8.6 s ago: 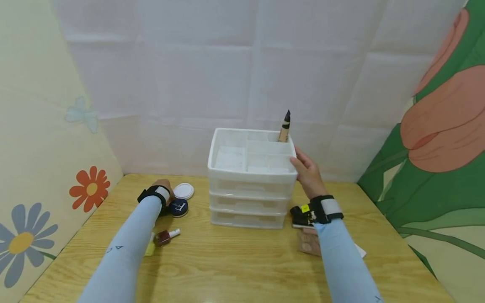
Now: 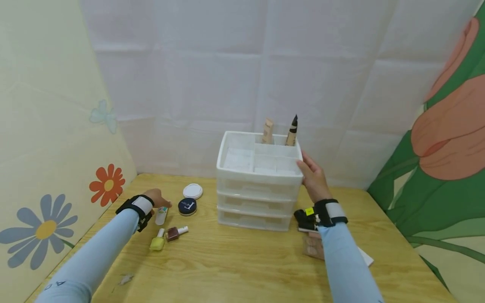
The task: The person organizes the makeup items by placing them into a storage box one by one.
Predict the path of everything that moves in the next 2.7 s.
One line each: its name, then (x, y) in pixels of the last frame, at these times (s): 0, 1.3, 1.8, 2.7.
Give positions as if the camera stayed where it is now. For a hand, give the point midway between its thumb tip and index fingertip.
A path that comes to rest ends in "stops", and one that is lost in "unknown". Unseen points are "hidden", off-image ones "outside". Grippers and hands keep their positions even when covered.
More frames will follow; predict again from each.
small white tube with rainbow print: (161, 215) (161, 216) (157, 194) (185, 149)
left hand: (174, 205) (174, 209) (168, 197) (198, 146)

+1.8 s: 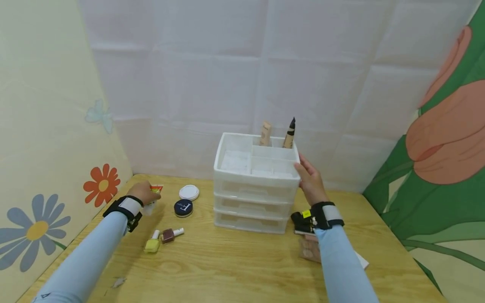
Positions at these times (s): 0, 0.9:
small white tube with rainbow print: (153, 195) (183, 150)
left hand: (164, 198) (196, 147)

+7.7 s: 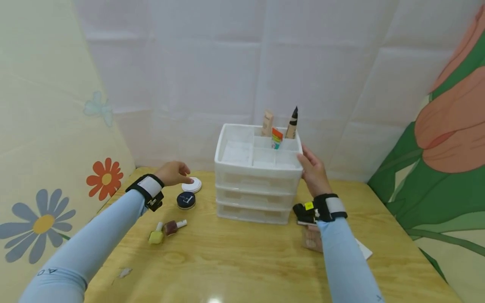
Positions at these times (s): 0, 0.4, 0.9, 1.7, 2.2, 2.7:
left hand: (200, 178) (199, 180) (203, 179) (207, 184) (206, 187) (205, 182)

